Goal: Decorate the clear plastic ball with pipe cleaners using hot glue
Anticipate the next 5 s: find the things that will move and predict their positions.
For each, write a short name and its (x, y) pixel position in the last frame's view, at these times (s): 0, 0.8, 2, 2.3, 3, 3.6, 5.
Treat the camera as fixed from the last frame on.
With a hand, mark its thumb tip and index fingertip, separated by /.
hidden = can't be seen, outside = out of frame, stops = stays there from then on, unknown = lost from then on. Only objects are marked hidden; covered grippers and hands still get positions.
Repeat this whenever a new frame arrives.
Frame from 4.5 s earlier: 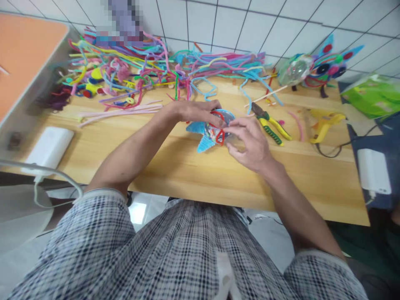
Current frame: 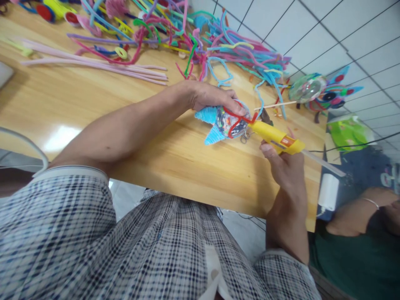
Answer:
yellow hot glue gun: (276, 137) (278, 139) (341, 147) (322, 152) stops
left hand: (247, 119)/(244, 116) (247, 118)/(243, 115) (239, 121)/(241, 113) (241, 120)/(238, 112) (244, 120)/(238, 113) (241, 119)/(237, 112) (239, 117)/(239, 114)
right hand: (260, 143)/(260, 145) (259, 143)/(261, 145) (329, 142)/(321, 151) (312, 148)/(310, 159) (244, 133)/(240, 130) (241, 135)/(246, 129) (238, 138)/(232, 136)

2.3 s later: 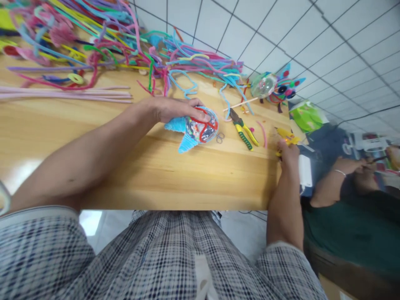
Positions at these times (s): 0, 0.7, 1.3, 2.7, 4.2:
right hand: (279, 136)/(280, 146) (214, 136)/(210, 134) (211, 138)/(213, 132) (211, 141)/(203, 141) (208, 147)/(202, 145)

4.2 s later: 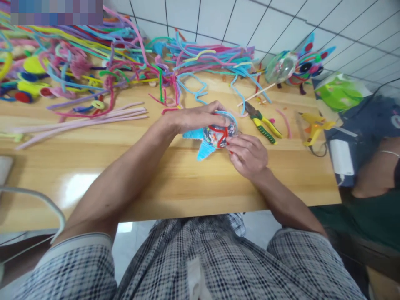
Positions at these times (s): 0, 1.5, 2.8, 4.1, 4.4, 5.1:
clear plastic ball with blue ears: (221, 131) (218, 129) (219, 130) (220, 130) (221, 131) (228, 126)
red pipe cleaner glasses: (223, 133) (219, 133) (218, 134) (222, 132) (222, 134) (228, 126)
left hand: (229, 125)/(226, 118) (228, 118)/(223, 117) (220, 130)/(227, 120) (222, 129)/(229, 120) (221, 133)/(229, 121) (236, 112)/(233, 100)
right hand: (228, 148)/(222, 148) (226, 146)/(219, 149) (226, 147)/(216, 148) (224, 140)/(235, 122) (212, 149)/(225, 117) (229, 132)/(235, 112)

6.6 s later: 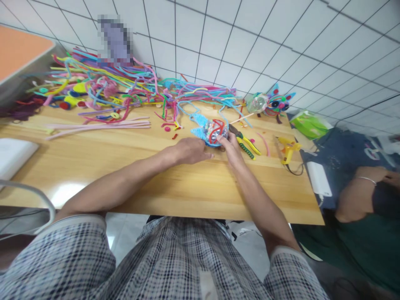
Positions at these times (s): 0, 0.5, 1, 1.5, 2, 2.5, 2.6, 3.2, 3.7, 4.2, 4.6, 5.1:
clear plastic ball with blue ears: (216, 133) (215, 130) (213, 125) (214, 124) (214, 124) (214, 124) (214, 124) (206, 124) (208, 136) (209, 139) (206, 145) (205, 142)
red pipe cleaner glasses: (216, 132) (216, 129) (216, 125) (217, 125) (219, 126) (218, 126) (218, 125) (207, 119) (209, 132) (212, 137) (209, 144) (209, 138)
left hand: (213, 157)/(201, 156) (217, 146)/(211, 133) (215, 138)/(204, 123) (215, 138)/(204, 125) (217, 137)/(205, 121) (212, 136)/(206, 117) (211, 136)/(207, 116) (195, 125)/(202, 112) (200, 135)/(207, 125) (207, 140)/(206, 130) (207, 145)/(204, 132) (202, 139)/(203, 128)
right hand: (216, 134)/(221, 132) (215, 133)/(221, 131) (214, 129)/(220, 127) (215, 130)/(219, 124) (216, 131)/(219, 122) (216, 132)/(220, 128) (217, 133)/(220, 128) (204, 146)/(216, 132) (212, 152)/(220, 142) (209, 157)/(209, 143) (210, 155)/(216, 141) (212, 153)/(212, 141)

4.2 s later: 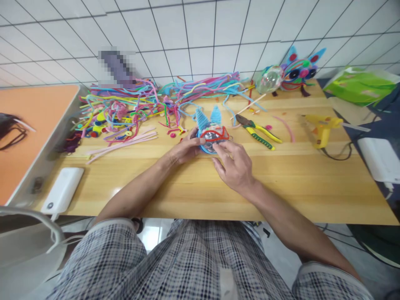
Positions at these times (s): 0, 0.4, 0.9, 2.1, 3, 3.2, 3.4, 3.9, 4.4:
right hand: (215, 157)/(210, 144) (216, 155)/(218, 139) (218, 152)/(214, 140) (214, 155)/(208, 143) (216, 157)/(209, 146) (226, 148)/(224, 143) (231, 139)/(232, 141) (219, 147)/(223, 147) (218, 146)/(223, 145)

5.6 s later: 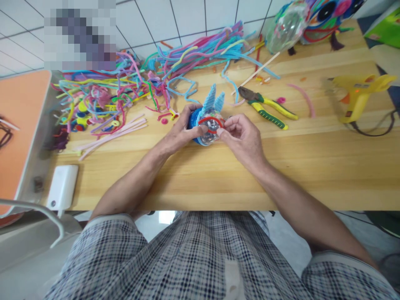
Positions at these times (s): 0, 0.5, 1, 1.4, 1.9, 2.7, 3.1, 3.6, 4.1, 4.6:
clear plastic ball with blue ears: (208, 127) (208, 127) (208, 125) (208, 124) (201, 120) (166, 92) (107, 54) (130, 56) (132, 62) (139, 61)
red pipe cleaner glasses: (211, 124) (211, 124) (212, 122) (212, 121) (203, 111) (161, 72) (94, 28) (128, 44) (129, 51) (134, 48)
left hand: (209, 129)/(203, 108) (208, 128)/(203, 108) (206, 127)/(203, 108) (205, 125)/(203, 108) (191, 109)/(201, 107) (109, 80)/(158, 50) (36, 43)/(105, 4) (86, 54)/(115, 13) (111, 66)/(120, 32) (122, 68)/(129, 37)
right hand: (212, 129)/(223, 129) (213, 129)/(223, 128) (220, 122)/(226, 124) (232, 118)/(234, 122) (224, 135)/(226, 121) (183, 152)/(186, 85) unknown

